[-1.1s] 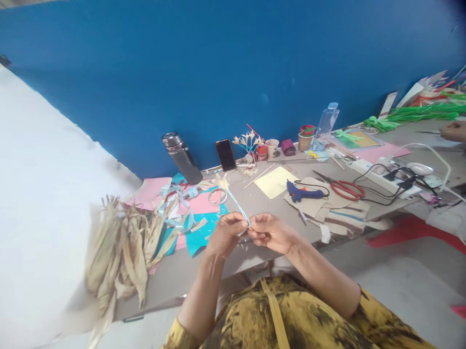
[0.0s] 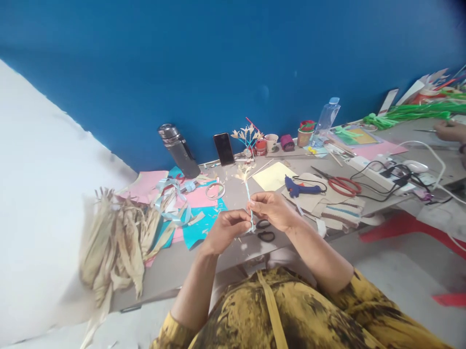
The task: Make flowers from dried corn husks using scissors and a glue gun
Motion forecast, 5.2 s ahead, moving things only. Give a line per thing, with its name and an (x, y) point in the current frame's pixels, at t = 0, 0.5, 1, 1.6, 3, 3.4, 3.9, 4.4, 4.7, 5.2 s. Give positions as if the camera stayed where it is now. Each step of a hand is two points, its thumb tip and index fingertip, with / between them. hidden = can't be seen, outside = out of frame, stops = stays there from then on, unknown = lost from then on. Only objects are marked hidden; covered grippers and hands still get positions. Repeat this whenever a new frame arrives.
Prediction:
corn husk flower with blue ribbon-wrapped stem: (248, 194) (253, 194) (254, 188) (253, 188) (256, 187) (254, 185) (251, 183) (254, 185) (256, 186) (253, 185)
left hand: (253, 224)/(251, 226) (254, 221)/(257, 224) (249, 211)/(248, 218) (252, 216)/(252, 214) (252, 217)/(250, 225) (248, 212)/(248, 219) (248, 211)/(242, 216) (246, 213)/(244, 217) (236, 205)/(241, 213) (248, 213)/(246, 219)

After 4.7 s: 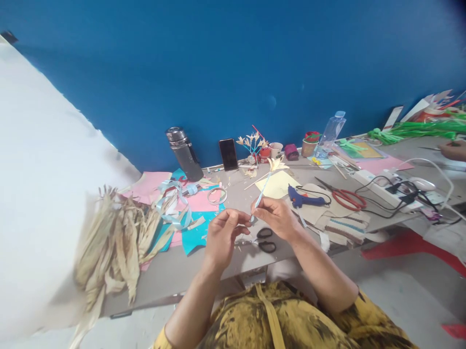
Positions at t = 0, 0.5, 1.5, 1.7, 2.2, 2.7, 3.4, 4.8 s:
corn husk flower with blue ribbon-wrapped stem: (261, 194) (257, 193) (241, 191) (239, 192) (230, 195) (221, 189) (234, 183) (253, 179)
blue hot glue gun: (303, 199) (303, 199) (303, 199) (303, 199) (303, 199) (299, 196) (300, 198) (291, 216)
left hand: (240, 213)/(244, 221) (252, 221)/(249, 227) (251, 221)/(249, 228) (251, 224)/(247, 225) (246, 214)/(243, 218) (240, 205)/(237, 208) (251, 194)/(243, 200) (265, 193)/(259, 197)
right hand: (252, 210)/(256, 218) (247, 214)/(258, 223) (250, 216)/(251, 221) (249, 216)/(251, 221) (249, 216)/(249, 222) (305, 198)/(300, 189) (310, 204)/(304, 196) (288, 225)/(297, 223)

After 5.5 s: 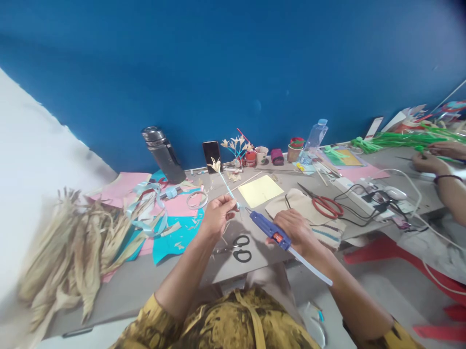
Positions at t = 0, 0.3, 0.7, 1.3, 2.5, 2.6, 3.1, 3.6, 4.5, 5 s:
corn husk flower with blue ribbon-wrapped stem: (226, 185) (224, 186) (222, 185) (215, 186) (220, 186) (220, 186) (215, 190) (212, 190) (221, 191) (218, 193)
blue hot glue gun: (269, 229) (271, 228) (286, 203) stops
left hand: (239, 201)/(233, 205) (236, 200)/(230, 204) (236, 201)/(231, 204) (231, 202)/(227, 210) (233, 204)/(229, 210) (233, 203)/(229, 209) (235, 204)/(231, 213) (232, 207)/(225, 214) (236, 212)/(233, 215) (236, 210)/(231, 218)
right hand: (266, 236)/(276, 233) (273, 233)/(280, 234) (295, 210)/(290, 201) (242, 211)/(244, 210) (239, 218)/(233, 215) (238, 221)/(232, 213) (242, 217)/(238, 222) (250, 204)/(250, 213) (248, 209)/(250, 220) (239, 220)/(236, 223)

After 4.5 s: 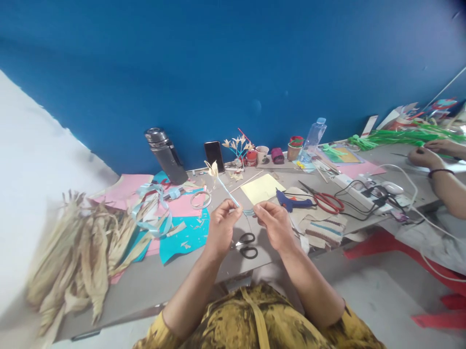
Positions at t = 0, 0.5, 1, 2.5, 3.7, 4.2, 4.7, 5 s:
corn husk flower with blue ribbon-wrapped stem: (226, 189) (224, 191) (224, 196) (228, 193) (236, 193) (242, 193) (251, 195) (249, 201)
left hand: (242, 209)/(239, 212) (242, 207)/(237, 215) (247, 208)/(243, 214) (247, 210)/(242, 217) (247, 214)/(246, 219) (253, 218)/(251, 218) (250, 227)/(246, 231) (248, 238)/(246, 239)
right hand: (254, 206)/(255, 217) (245, 217)/(243, 220) (255, 211)/(251, 216) (255, 219)/(250, 219) (254, 219)/(258, 229) (255, 220)/(255, 228) (245, 218)/(252, 220) (244, 225)/(249, 227)

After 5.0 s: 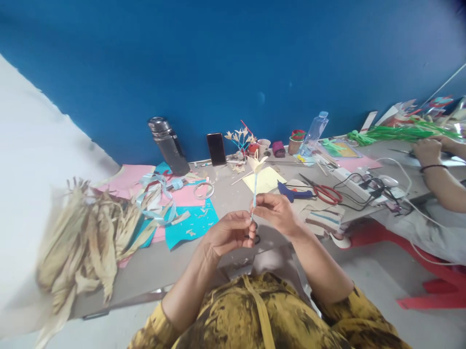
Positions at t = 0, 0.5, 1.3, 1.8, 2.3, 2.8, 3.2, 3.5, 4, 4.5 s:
corn husk flower with blue ribbon-wrapped stem: (255, 189) (257, 195) (252, 196) (247, 198) (254, 203) (262, 196) (255, 193) (251, 190) (244, 186) (240, 181)
left hand: (254, 223)/(251, 225) (250, 227)/(248, 231) (245, 225)/(240, 234) (248, 231)/(243, 233) (250, 244)/(249, 239) (246, 229)/(249, 231) (228, 221)/(231, 225) (243, 225)/(241, 232) (242, 218)/(241, 225) (231, 220)/(236, 224)
right hand: (251, 210)/(255, 213) (248, 211)/(248, 216) (250, 206)/(245, 210) (242, 212)/(244, 217) (249, 223)/(245, 231) (256, 209)/(253, 214) (251, 203)/(247, 204) (244, 205)/(240, 207) (241, 198)/(237, 202) (237, 190)/(234, 191)

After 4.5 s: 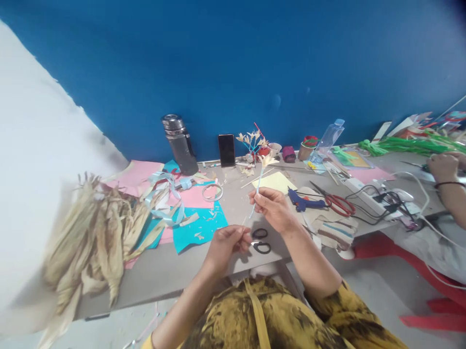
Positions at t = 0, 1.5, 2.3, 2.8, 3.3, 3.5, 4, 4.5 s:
corn husk flower with blue ribbon-wrapped stem: (258, 187) (212, 172) (221, 182) (218, 183) (217, 181) (215, 178) (229, 174) (225, 186)
left hand: (246, 227)/(249, 231) (220, 185)/(221, 185) (225, 189)/(229, 191) (223, 189)/(230, 191) (221, 190)/(228, 192) (220, 189)/(225, 193) (227, 191)/(228, 189) (228, 195)/(229, 194)
right hand: (256, 196)/(250, 197) (224, 196)/(224, 201) (230, 197)/(226, 199) (230, 194)/(226, 198) (229, 195)/(226, 198) (226, 197)/(224, 202) (231, 194)/(227, 199) (231, 198)/(225, 199)

